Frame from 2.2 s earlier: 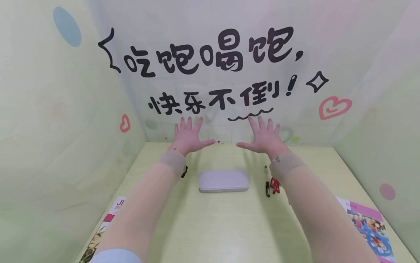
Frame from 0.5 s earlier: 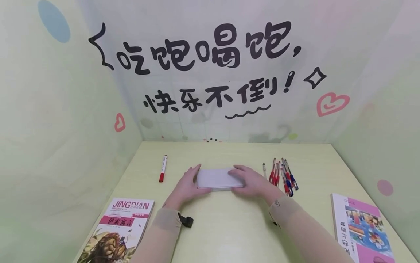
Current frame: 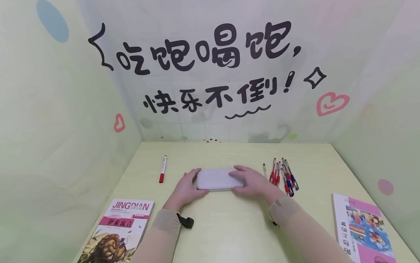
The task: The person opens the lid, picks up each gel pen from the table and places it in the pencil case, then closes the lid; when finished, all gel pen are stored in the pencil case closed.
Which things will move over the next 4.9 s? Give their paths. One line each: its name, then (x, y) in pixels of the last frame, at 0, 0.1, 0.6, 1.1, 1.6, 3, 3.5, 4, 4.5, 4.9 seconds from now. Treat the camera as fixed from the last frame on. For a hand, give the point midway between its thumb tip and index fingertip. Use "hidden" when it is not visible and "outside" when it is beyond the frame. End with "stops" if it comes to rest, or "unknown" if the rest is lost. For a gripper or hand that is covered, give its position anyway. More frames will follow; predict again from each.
right hand: (232, 182) (232, 182) (232, 179) (240, 168) (243, 158) (254, 156) (292, 167) (298, 179) stops

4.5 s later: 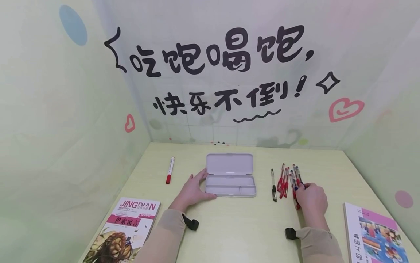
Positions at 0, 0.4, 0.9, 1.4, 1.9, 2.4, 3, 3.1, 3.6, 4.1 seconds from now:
blue gel pen: (301, 181) (302, 181) (279, 169) (245, 173) (229, 183) stops
right hand: (307, 189) (307, 187) (285, 177) (252, 178) (238, 184) (238, 186) (239, 182) (241, 180) (263, 172) (291, 177)

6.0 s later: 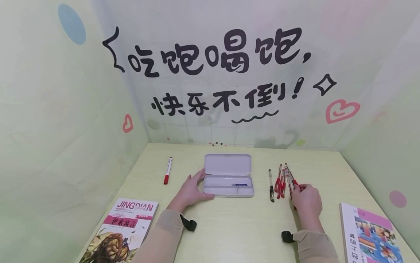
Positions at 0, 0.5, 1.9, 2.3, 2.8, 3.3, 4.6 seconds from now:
red gel pen: (293, 179) (293, 178) (231, 177) (226, 183) stops
right hand: (302, 189) (302, 188) (242, 180) (236, 183) (235, 183) (240, 177) (298, 186)

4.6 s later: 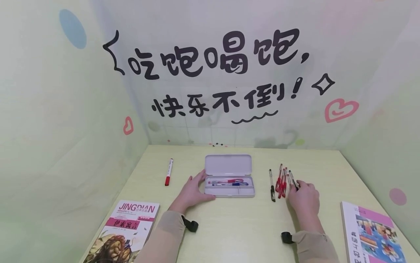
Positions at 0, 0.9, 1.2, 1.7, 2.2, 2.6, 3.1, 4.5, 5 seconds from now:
blue gel pen: (295, 184) (295, 187) (295, 187) (290, 181) (264, 173) (244, 176) (227, 179) (225, 183) (225, 183)
right hand: (298, 185) (299, 190) (300, 190) (294, 183) (268, 176) (246, 177) (231, 181) (240, 176) (269, 176)

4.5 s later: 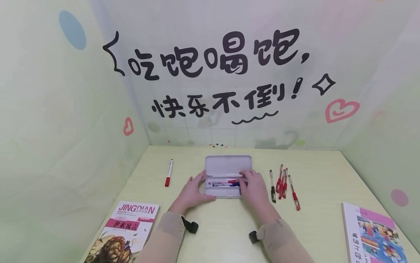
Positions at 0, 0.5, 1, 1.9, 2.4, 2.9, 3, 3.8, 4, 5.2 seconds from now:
red gel pen: (294, 193) (294, 193) (294, 192) (293, 190) (293, 189) (293, 189) (293, 189) (266, 173) (253, 173) (226, 183)
right hand: (240, 177) (270, 176) (290, 181) (296, 191) (296, 191) (296, 191) (296, 192) (268, 175) (257, 175) (228, 185)

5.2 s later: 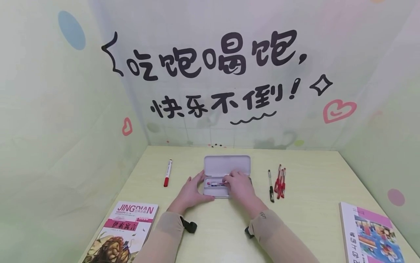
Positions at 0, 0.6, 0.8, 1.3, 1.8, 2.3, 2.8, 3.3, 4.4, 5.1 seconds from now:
red gel pen: (283, 183) (283, 183) (283, 183) (283, 183) (283, 183) (283, 183) (285, 183) (285, 183) (279, 171) (240, 171)
right hand: (226, 185) (225, 184) (228, 181) (247, 174) (275, 176) (289, 184) (288, 189) (288, 190) (282, 180) (247, 177)

